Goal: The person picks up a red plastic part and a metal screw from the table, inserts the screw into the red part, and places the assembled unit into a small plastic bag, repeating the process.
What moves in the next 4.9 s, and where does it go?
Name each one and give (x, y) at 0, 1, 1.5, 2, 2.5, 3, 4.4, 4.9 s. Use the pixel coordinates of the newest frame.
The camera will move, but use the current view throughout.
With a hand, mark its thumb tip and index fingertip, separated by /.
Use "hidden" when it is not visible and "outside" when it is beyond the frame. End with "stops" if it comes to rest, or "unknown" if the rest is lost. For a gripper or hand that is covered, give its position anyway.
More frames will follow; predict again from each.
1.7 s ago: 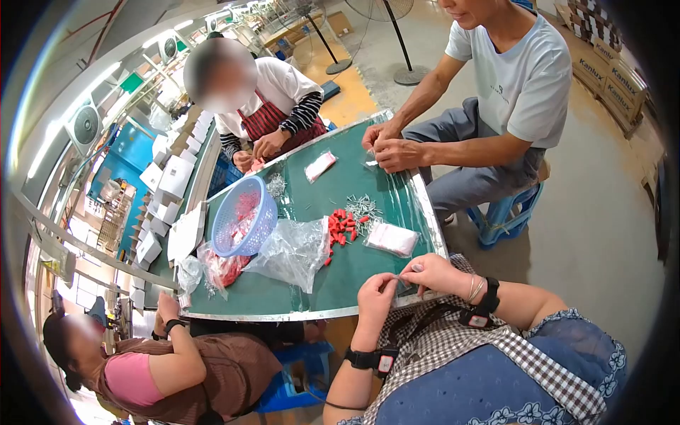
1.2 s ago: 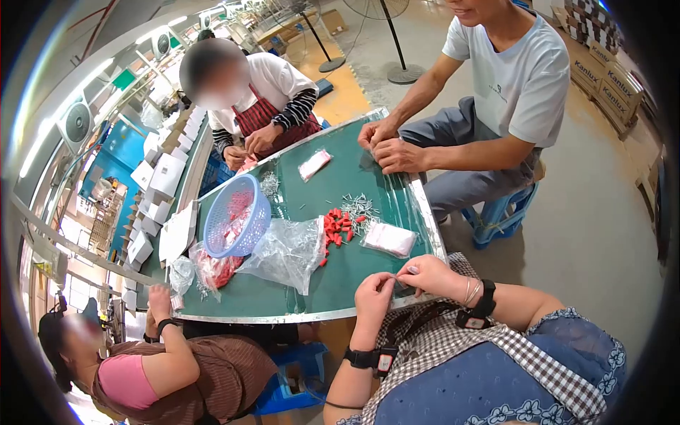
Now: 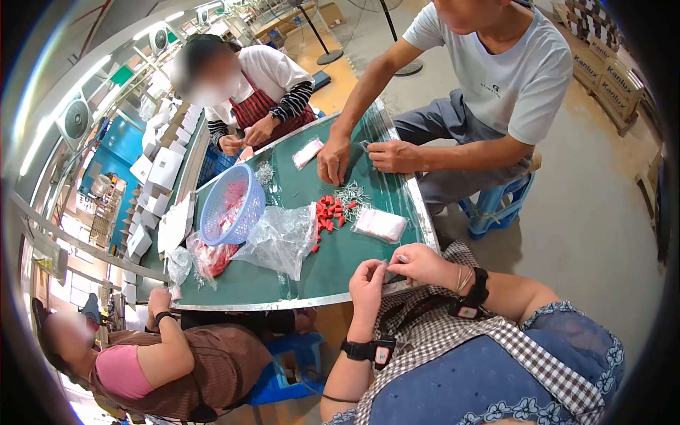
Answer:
small clear zip bag: (390, 272) (375, 274) (378, 271) (376, 269) (373, 252) (373, 255) (379, 270) (384, 268)
bunch of folded zip bags: (402, 258) hidden hidden hidden (384, 259) (382, 264) hidden (394, 265)
left hand: (382, 263)/(382, 264) (367, 269)/(363, 269) (372, 269)/(368, 267) (369, 265)/(365, 265) (371, 262)/(372, 261) (373, 265)/(375, 267) (374, 269)/(357, 245) (375, 268)/(362, 245)
right hand: (389, 266)/(392, 268) (376, 271)/(380, 269) (377, 269)/(383, 268) (376, 266)/(381, 263) (380, 259)/(384, 257) (379, 264)/(383, 261) (381, 283)/(371, 259) (382, 284)/(372, 258)

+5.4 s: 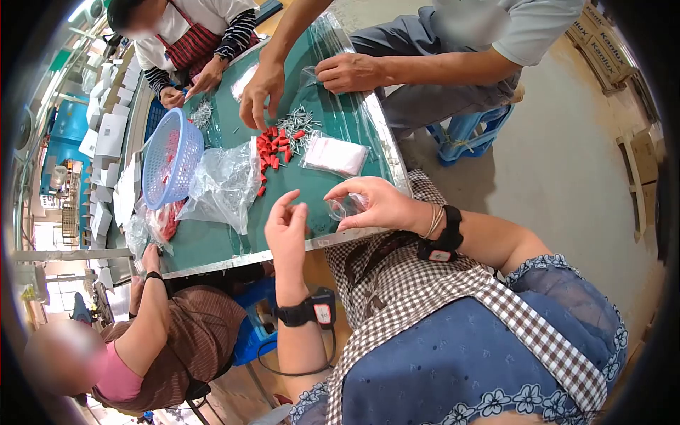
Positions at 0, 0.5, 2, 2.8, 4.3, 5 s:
left hand: (303, 206)/(294, 189) (276, 166)/(271, 163) (272, 172)/(272, 165) (294, 190)/(291, 179) (290, 144)/(286, 141) (281, 139)/(278, 139)

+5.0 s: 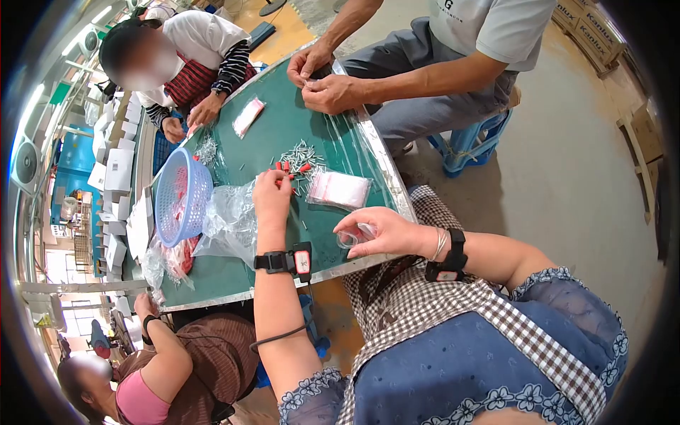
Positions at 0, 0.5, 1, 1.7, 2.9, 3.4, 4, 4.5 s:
small metal screw: (289, 177) (297, 223) hidden hidden hidden hidden hidden hidden
left hand: (286, 177)/(283, 176) (296, 227)/(293, 225) (298, 223)/(294, 226) (273, 203)/(268, 205) (278, 207)/(273, 207) (278, 208)/(276, 209) (282, 203)/(278, 203) (335, 244)/(329, 239)

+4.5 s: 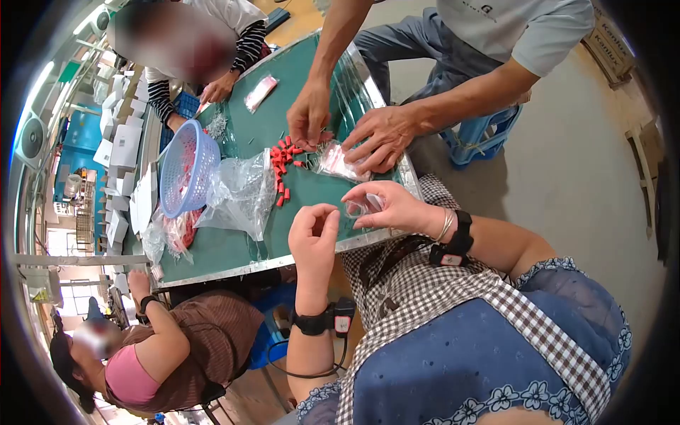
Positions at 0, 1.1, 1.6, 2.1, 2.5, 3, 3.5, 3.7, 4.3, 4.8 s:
small clear zip bag: (357, 207) (357, 217) (356, 215) (358, 220) (350, 220) (355, 222) (359, 224) (360, 223) (355, 223) (352, 227)
left hand: (341, 216)/(335, 211) (348, 216)/(345, 215) (342, 218)/(340, 218) (346, 219)/(345, 218) (341, 223)/(339, 219) (341, 219)/(340, 220) (345, 219)/(345, 220) (349, 219)/(347, 219) (343, 222)/(341, 223) (341, 226)/(339, 224)
right hand: (356, 227)/(345, 203) (359, 213)/(356, 211) (357, 206)/(357, 207) (356, 217)/(356, 215) (357, 212)/(358, 214) (357, 211)/(358, 210) (356, 218)/(360, 216) stops

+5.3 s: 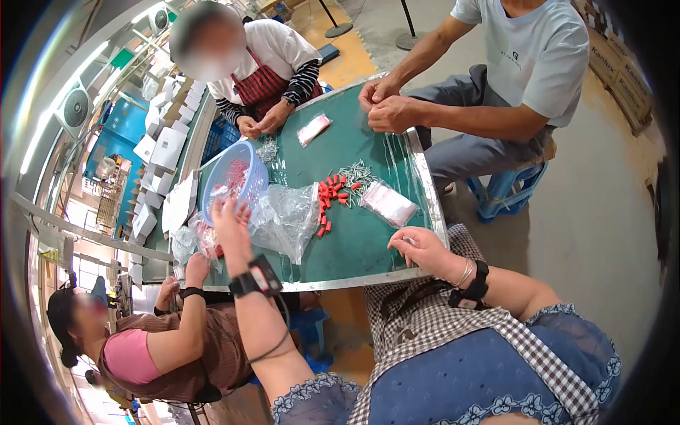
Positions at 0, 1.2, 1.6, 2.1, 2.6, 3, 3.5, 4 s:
small clear zip bag: hidden hidden hidden (385, 240) (384, 235) (382, 242) (389, 235) (394, 265)
left hand: (226, 200)/(221, 196) (400, 254)/(395, 248) (394, 245)/(392, 245) (376, 244)/(380, 246) (374, 244)/(377, 243) (370, 250)/(374, 248) (342, 256)/(338, 247) (382, 260)/(383, 256)
right hand: (393, 244)/(391, 249) (399, 234)/(383, 231) (398, 232)/(382, 229) (402, 226)/(388, 224) (382, 241)/(385, 235) (382, 245)/(387, 242) (388, 241)/(389, 244) (395, 260)/(398, 257)

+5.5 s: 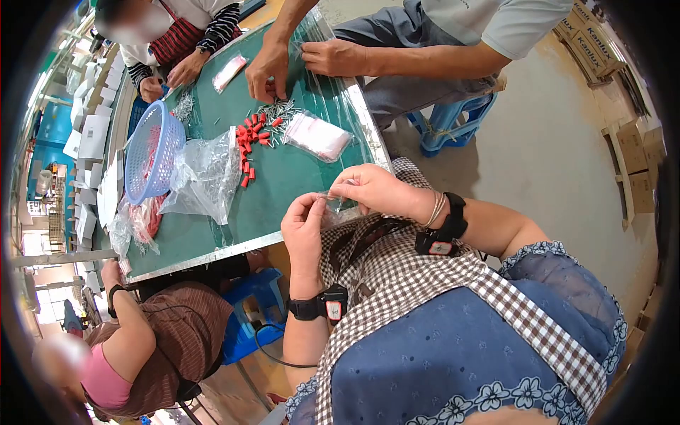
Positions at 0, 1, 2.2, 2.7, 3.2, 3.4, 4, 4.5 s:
small clear zip bag: (337, 207) (328, 203) (327, 203) (336, 207) (335, 196) stops
bunch of folded zip bags: (350, 183) (350, 185) (341, 202) (349, 205) (354, 192) stops
left hand: (320, 199)/(322, 196) (321, 201)/(306, 180) (321, 192)/(312, 183) (327, 199)/(303, 172) (305, 192)/(292, 173) (273, 169)/(272, 164) (271, 144)/(265, 146) (269, 152)/(271, 153)
right hand: (332, 193)/(335, 197) (334, 199)/(336, 201) (331, 206)/(337, 199) (338, 223)/(323, 193) (337, 217)/(325, 186) stops

